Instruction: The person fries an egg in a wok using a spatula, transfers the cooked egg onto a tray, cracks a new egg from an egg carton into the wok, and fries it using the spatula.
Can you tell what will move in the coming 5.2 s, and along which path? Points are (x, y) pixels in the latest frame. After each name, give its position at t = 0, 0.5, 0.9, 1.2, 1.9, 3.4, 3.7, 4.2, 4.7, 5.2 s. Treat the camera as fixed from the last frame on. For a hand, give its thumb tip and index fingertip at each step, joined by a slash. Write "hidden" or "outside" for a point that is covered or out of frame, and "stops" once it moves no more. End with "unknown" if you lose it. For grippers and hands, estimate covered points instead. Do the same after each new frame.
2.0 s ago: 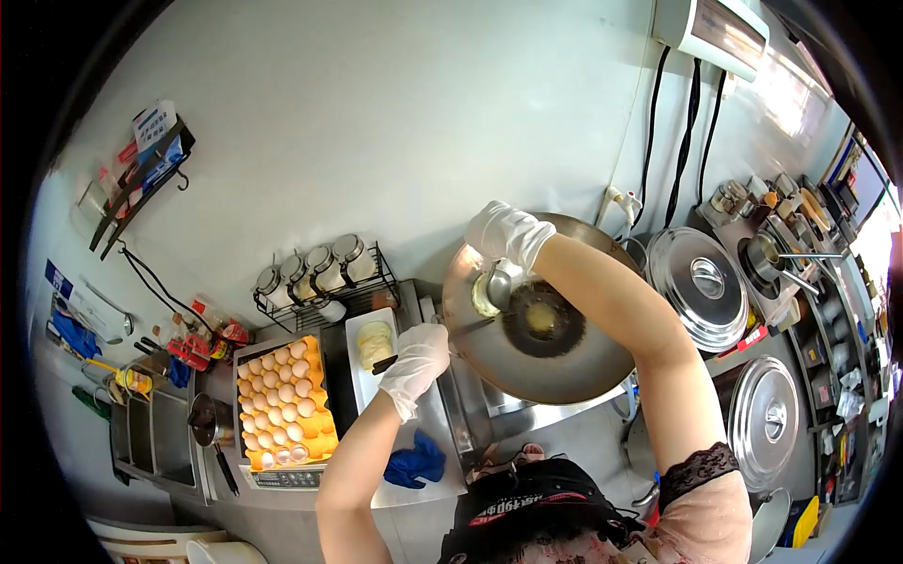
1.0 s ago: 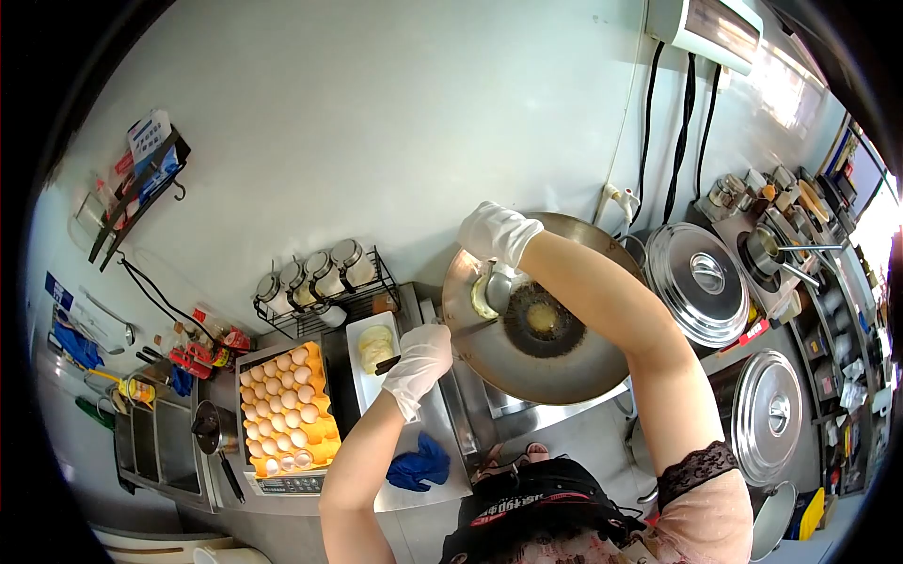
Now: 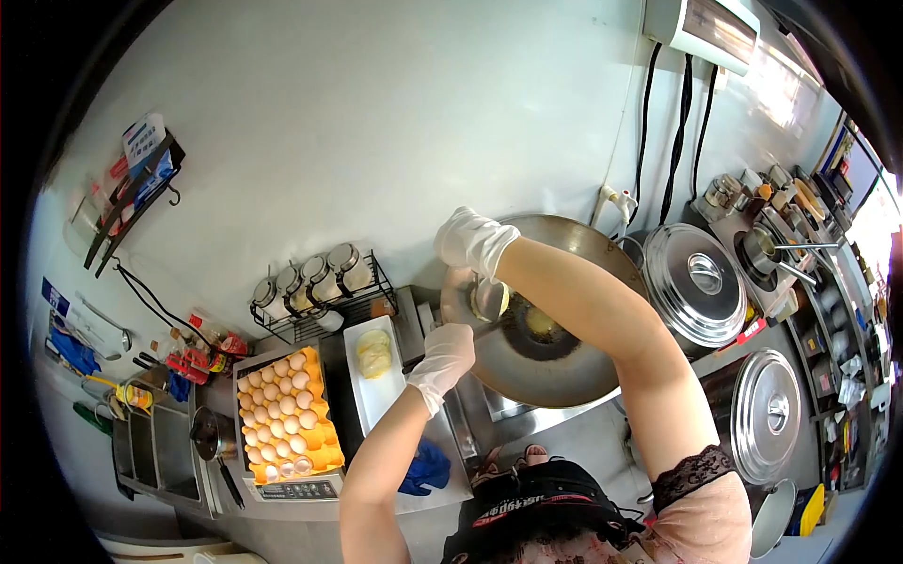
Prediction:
metal spatula with wooden handle: (487, 282) (523, 269) (512, 275) (498, 273) (494, 277) (491, 283) (498, 265) (498, 272) (498, 279) (494, 289)
pair of dark chopsticks: (473, 336) (468, 335) (449, 349) (439, 352) (443, 351) (461, 344) (462, 339) (454, 345) (443, 350) (446, 345)
left hand: (461, 342)/(461, 343) (456, 342)/(457, 340) (435, 355)/(439, 351) (424, 359)/(432, 352) (427, 362)/(434, 356) (451, 351)/(451, 349) (451, 346)/(450, 343) (442, 351)/(440, 348) (428, 358)/(434, 356) (435, 355)/(434, 352)
right hand: (467, 261)/(461, 253) (521, 255)/(516, 251) (520, 261)/(518, 258) (511, 256)/(510, 253) (487, 248)/(488, 246) (462, 253)/(460, 250) (493, 235)/(492, 232) unknown

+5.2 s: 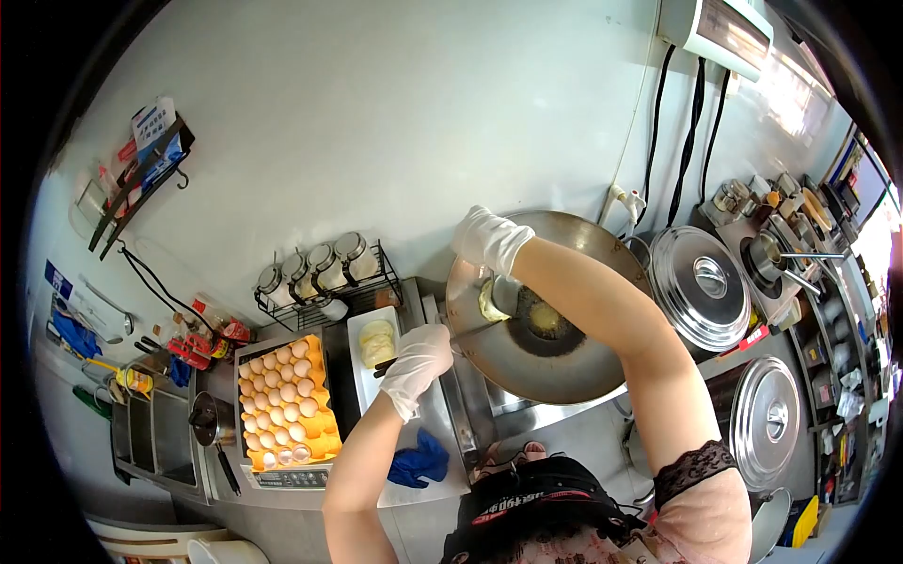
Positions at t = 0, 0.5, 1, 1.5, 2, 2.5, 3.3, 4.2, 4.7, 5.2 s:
metal spatula with wooden handle: (501, 282) (497, 289) (498, 290) (494, 299) (492, 299) (524, 266) (495, 272) (493, 282) (533, 226) (575, 275)
pale fried egg: (488, 303) (488, 303) (488, 303) (485, 308) (484, 308) (487, 302) (487, 302) (487, 302) (496, 295) (506, 292)
right hand: (475, 260)/(480, 248) (461, 269)/(468, 256) (464, 270)/(473, 255) (467, 264)/(460, 254) (464, 263)/(456, 255) (529, 239)/(523, 236) (484, 245)/(490, 235) (466, 246)/(472, 238) (561, 208)/(567, 205) (616, 256)/(624, 268)

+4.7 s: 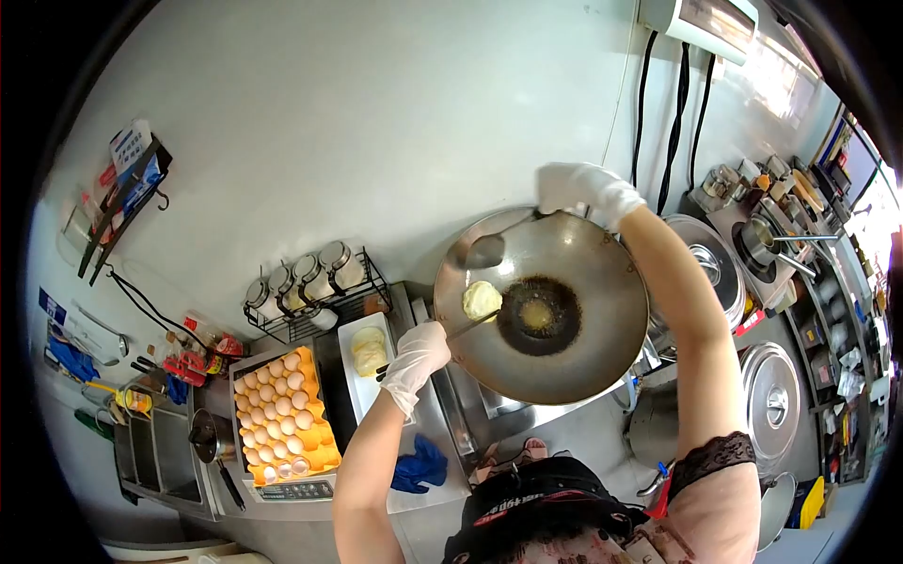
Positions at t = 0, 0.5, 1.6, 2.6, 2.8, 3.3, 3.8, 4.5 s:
metal spatula with wooden handle: (516, 226) (563, 273) (553, 317) (400, 375) (396, 374) (395, 351) (536, 311) (668, 302)
pair of dark chopsticks: (449, 338) (444, 340) (343, 396) (365, 434) stops
pale fried egg: (481, 300) (492, 296) (481, 310) (364, 373) (365, 376) (375, 372) stops
left hand: (435, 342)/(439, 339) (436, 344)/(439, 339) (328, 452)/(324, 434) (354, 468)/(352, 458) (355, 472)/(353, 461) (353, 472)/(351, 463) (348, 479)/(345, 468) (363, 479)/(357, 471)
right hand: (545, 206)/(551, 202) (604, 251)/(613, 263) (614, 302)/(623, 324) (413, 369)/(426, 379) (414, 367)/(427, 377) (417, 353)/(436, 358) (614, 351)/(613, 353) (706, 312)/(708, 299)

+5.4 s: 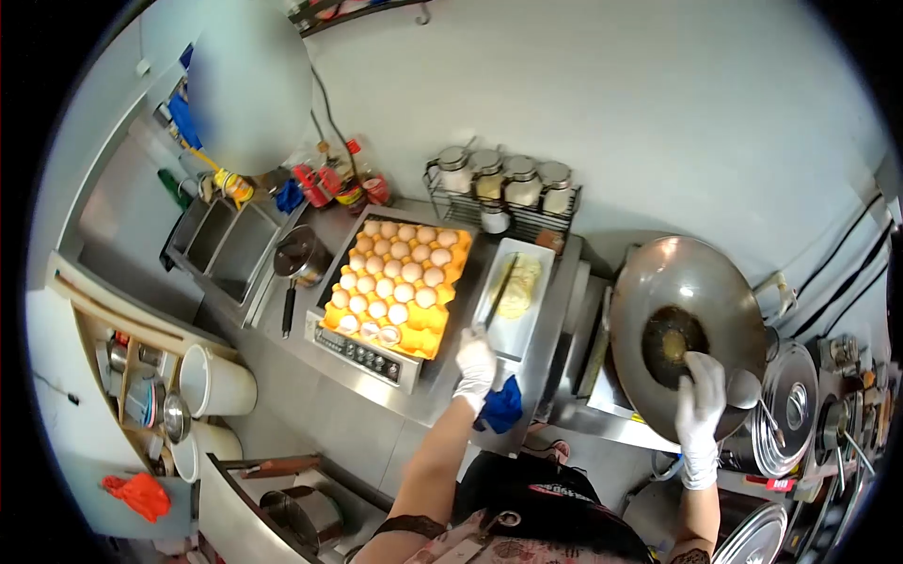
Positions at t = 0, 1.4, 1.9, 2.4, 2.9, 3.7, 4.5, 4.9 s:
brown-shelled egg: (398, 313) (477, 322) (741, 440) (731, 440) (735, 392) (702, 335) stops
left hand: (481, 335)/(480, 325) (419, 389)/(417, 377) (587, 372)/(597, 358) (629, 377)/(638, 368) (739, 390)/(757, 375) (698, 330)/(712, 322) (694, 334)/(705, 327) (690, 337)/(705, 327)
right hand: (688, 377)/(692, 354) (490, 327)/(475, 303) (732, 447)/(755, 434) (725, 446)/(744, 435) (749, 400)/(741, 385) (710, 328)/(699, 327) (701, 334)/(693, 332) (702, 336)/(699, 337)

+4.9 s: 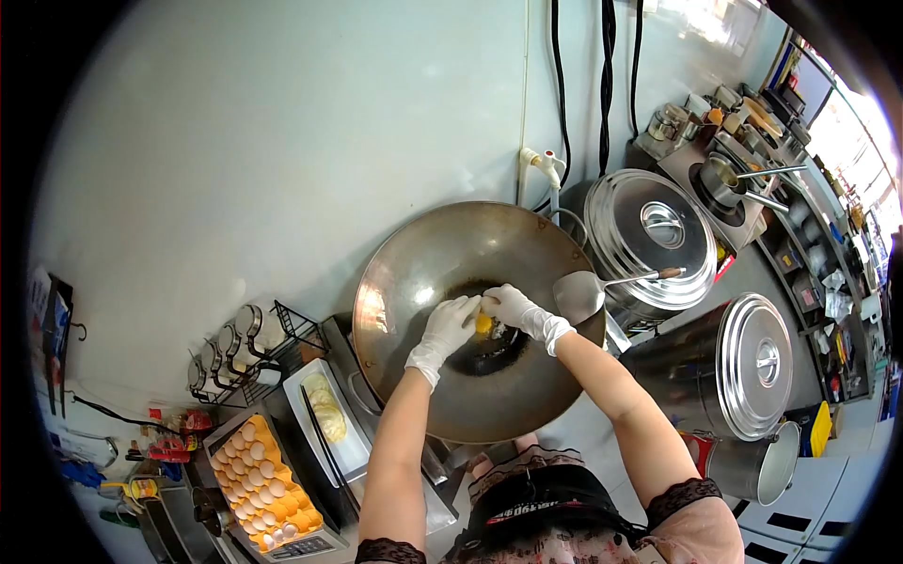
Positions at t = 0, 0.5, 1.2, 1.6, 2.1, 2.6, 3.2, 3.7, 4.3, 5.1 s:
brown-shelled egg: (483, 305) (479, 301) (470, 299) (465, 301) (465, 300) (473, 295) (480, 297) (391, 410) (292, 528) (298, 526)
blue cloth: (411, 502) (411, 502) (411, 502) (411, 502) (411, 502) (411, 502) (411, 502) (411, 502) (411, 502) (392, 502)
left hand: (473, 317)/(479, 293) (470, 314)/(471, 291) (466, 314)/(460, 288) (461, 317)/(455, 291) (463, 317)/(456, 290) (466, 306)/(469, 282) (468, 296)/(464, 272) (401, 432)/(356, 382) (305, 529)/(263, 529) (411, 505)/(401, 498)
right hand: (486, 302)/(485, 302) (480, 299)/(483, 295) (483, 299)/(478, 288) (478, 300)/(470, 293) (478, 305)/(472, 290) (482, 301)/(485, 296) (490, 294)/(480, 295) (398, 404)/(379, 411) (377, 537)/(376, 535) (422, 509)/(409, 500)

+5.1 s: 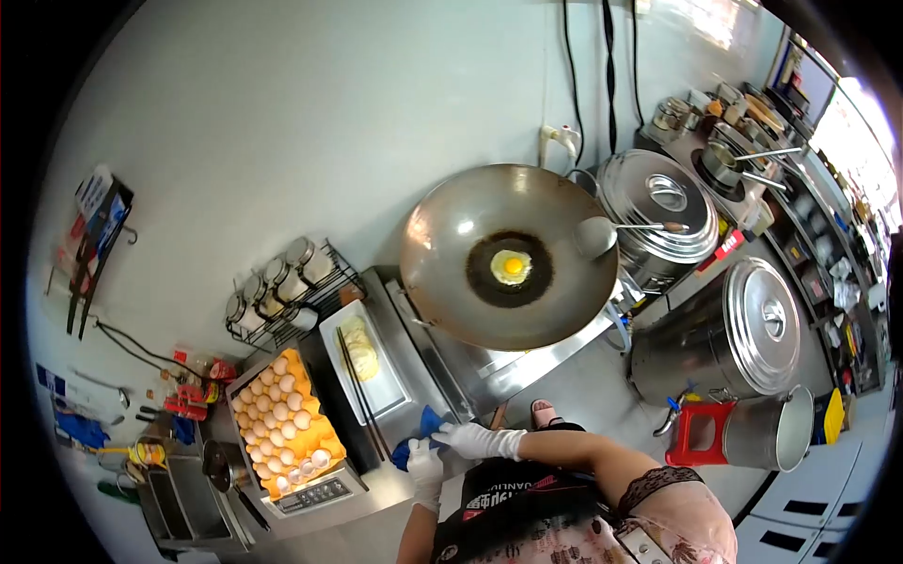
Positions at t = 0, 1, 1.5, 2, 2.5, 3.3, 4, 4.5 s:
metal spatula with wooden handle: (634, 226) (633, 227) (634, 229) (631, 236) (590, 248) (550, 245) (554, 255) (568, 244)
blue cloth: (419, 439) (445, 425) (438, 425) (427, 428) stops
left hand: (437, 443)/(429, 436) (439, 438)/(412, 427) (453, 446)/(438, 437) (444, 417)/(436, 408) (419, 427)/(414, 420) (426, 432)/(420, 426) (429, 432)/(424, 425) unknown
right hand: (450, 443)/(437, 434) (673, 236)/(673, 209) (665, 237)/(670, 223) (667, 281)/(669, 269) (625, 283)/(623, 285) (579, 252)/(582, 258) (590, 279)/(593, 281) (598, 274)/(600, 270)

